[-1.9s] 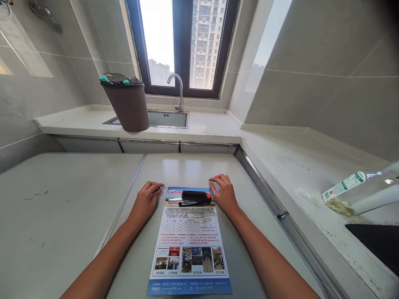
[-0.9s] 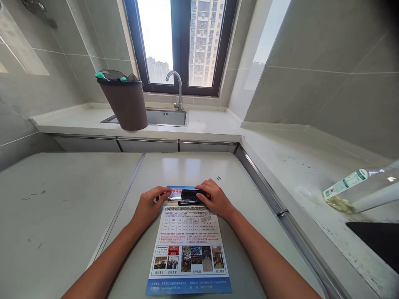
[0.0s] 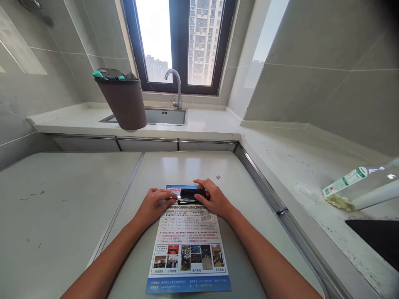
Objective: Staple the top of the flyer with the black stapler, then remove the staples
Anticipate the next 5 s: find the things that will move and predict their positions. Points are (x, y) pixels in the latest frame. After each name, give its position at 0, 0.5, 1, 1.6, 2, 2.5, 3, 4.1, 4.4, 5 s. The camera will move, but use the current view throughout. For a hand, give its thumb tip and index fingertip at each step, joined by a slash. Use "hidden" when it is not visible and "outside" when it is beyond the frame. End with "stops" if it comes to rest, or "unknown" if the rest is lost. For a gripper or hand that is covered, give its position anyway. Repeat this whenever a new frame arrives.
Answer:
black stapler: (193, 196) (192, 197) (185, 209) (211, 179) (210, 180) (205, 199) (201, 201) (199, 205) (207, 200) (202, 187)
blue and white printed flyer: (188, 233) (188, 233) (188, 233) (191, 236) (177, 232) (173, 226) (175, 224) (176, 223) (178, 224) (178, 228)
left hand: (175, 200)/(177, 198) (166, 202)/(172, 201) (174, 207)/(174, 201) (171, 203)/(175, 196) (158, 192)/(167, 192) (153, 190)/(164, 187) (154, 191)/(165, 187) (154, 191)/(165, 188) (154, 190)/(165, 188) (159, 192)/(168, 189)
right hand: (196, 195)/(193, 182) (194, 201)/(190, 192) (186, 213)/(182, 205) (213, 183)/(211, 175) (210, 182)/(207, 175) (202, 187)/(207, 200) (199, 192)/(202, 203) (199, 197)/(201, 205) (201, 191)/(205, 197) (203, 189)/(203, 186)

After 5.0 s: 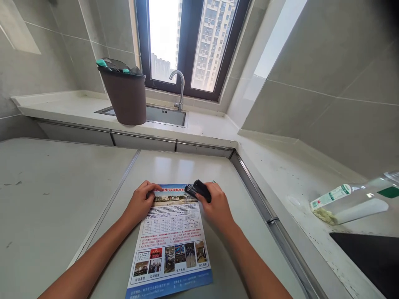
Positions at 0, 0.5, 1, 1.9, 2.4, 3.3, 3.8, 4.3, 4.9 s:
black stapler: (199, 191) (181, 207) (210, 202) (215, 206) (195, 212) (145, 208) (145, 208) (143, 207) (186, 206)
blue and white printed flyer: (171, 233) (182, 240) (212, 233) (212, 232) (190, 238) (136, 238) (136, 238) (136, 238) (185, 234)
small strips of staples: (213, 183) (213, 183) (213, 183) (214, 183) (192, 181) (154, 179) stops
left hand: (154, 193)/(163, 190) (157, 185)/(157, 183) (148, 181)/(142, 194) (139, 181)/(126, 195) (114, 176)/(106, 194) (100, 177)/(96, 196) (102, 177)/(97, 196) (109, 177)/(102, 196) (153, 192)/(142, 207)
right hand: (200, 194)/(200, 190) (186, 212)/(185, 208) (215, 209)/(210, 207) (216, 186)/(215, 185) (193, 195)/(187, 185) (207, 188)/(209, 198) (221, 189)/(223, 200) (146, 220)/(147, 208) (191, 215)/(187, 208)

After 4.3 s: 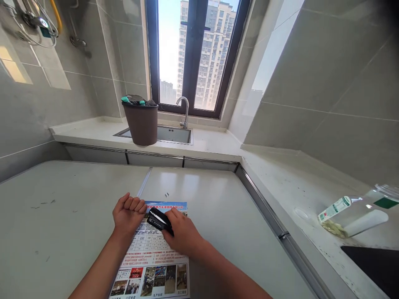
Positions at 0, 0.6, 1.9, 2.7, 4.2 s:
black stapler: (160, 221) (199, 220) (200, 215) (199, 214) (203, 211)
blue and white printed flyer: (156, 252) (200, 249) (205, 250) stops
left hand: (132, 193)/(126, 211) (170, 207)/(161, 221) (184, 224)/(186, 218) (183, 214)/(183, 208) (178, 208)/(180, 204)
right hand: (164, 234)/(164, 222) (204, 229)/(201, 222) (218, 207)/(215, 217) (203, 219)/(201, 210) (202, 217)/(201, 205)

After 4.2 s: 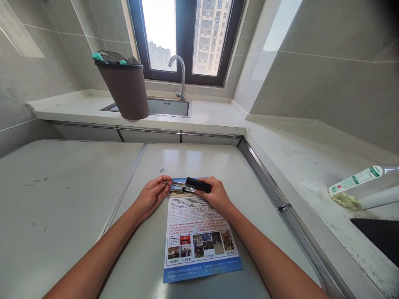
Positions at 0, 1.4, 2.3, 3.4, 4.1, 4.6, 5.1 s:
black stapler: (197, 185) (197, 186) (197, 186) (195, 186) (195, 189) (197, 189) (190, 197)
small strips of staples: (161, 170) hidden (218, 167) stops
left hand: (169, 183)/(171, 179) (165, 181)/(165, 172) (157, 179)/(164, 178) (175, 187)/(175, 187) (177, 189)/(178, 187) (169, 188)/(172, 189) (178, 193)/(180, 191)
right hand: (196, 192)/(195, 180) (222, 175)/(217, 174) (223, 175)/(216, 171) (197, 194)/(192, 179) (197, 195)/(192, 182) (199, 194)/(194, 182) (191, 202)/(186, 188)

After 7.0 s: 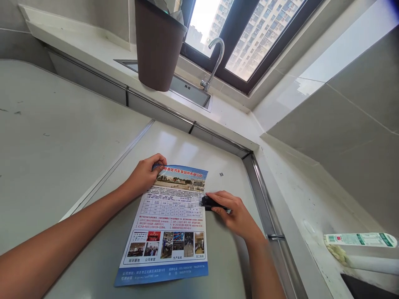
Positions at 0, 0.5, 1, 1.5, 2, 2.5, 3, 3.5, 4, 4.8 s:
black stapler: (214, 203) (214, 205) (214, 205) (213, 205) (212, 205) (209, 205) (207, 204) (221, 198) (176, 188) (214, 206)
blue and white printed flyer: (171, 216) (170, 217) (168, 216) (168, 217) (169, 217) (169, 217) (170, 219) (172, 219) (171, 221) (213, 234)
left hand: (165, 166)/(166, 167) (165, 166)/(166, 168) (165, 166)/(166, 168) (164, 167)/(166, 169) (164, 167)/(165, 169) (164, 167)/(166, 169) (164, 167)/(166, 169) (166, 169)/(167, 171) (161, 162)/(166, 160) (157, 159)/(159, 159)
right hand: (213, 206)/(205, 195) (213, 208)/(204, 196) (213, 208)/(204, 197) (214, 207)/(204, 199) (213, 207)/(203, 199) (214, 208)/(201, 199) (215, 210)/(200, 201) (232, 206)/(228, 202) (187, 201)/(187, 195) (222, 218)/(223, 205)

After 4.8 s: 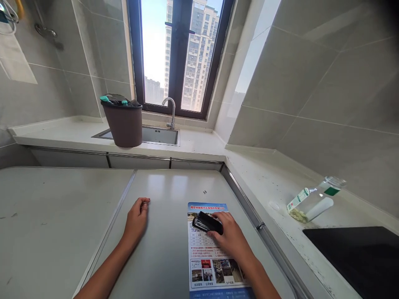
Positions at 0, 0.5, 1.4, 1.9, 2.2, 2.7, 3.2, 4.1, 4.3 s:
black stapler: (208, 223) (209, 225) (145, 229) stops
blue and white printed flyer: (214, 249) (214, 249) (145, 253) (146, 249) stops
left hand: (147, 204)/(150, 203) (144, 201)/(147, 204) (96, 202)/(95, 217) (103, 200)/(101, 215) (103, 201)/(100, 216) stops
right hand: (212, 230)/(210, 218) (205, 200)/(203, 195) (146, 202)/(144, 193) unknown

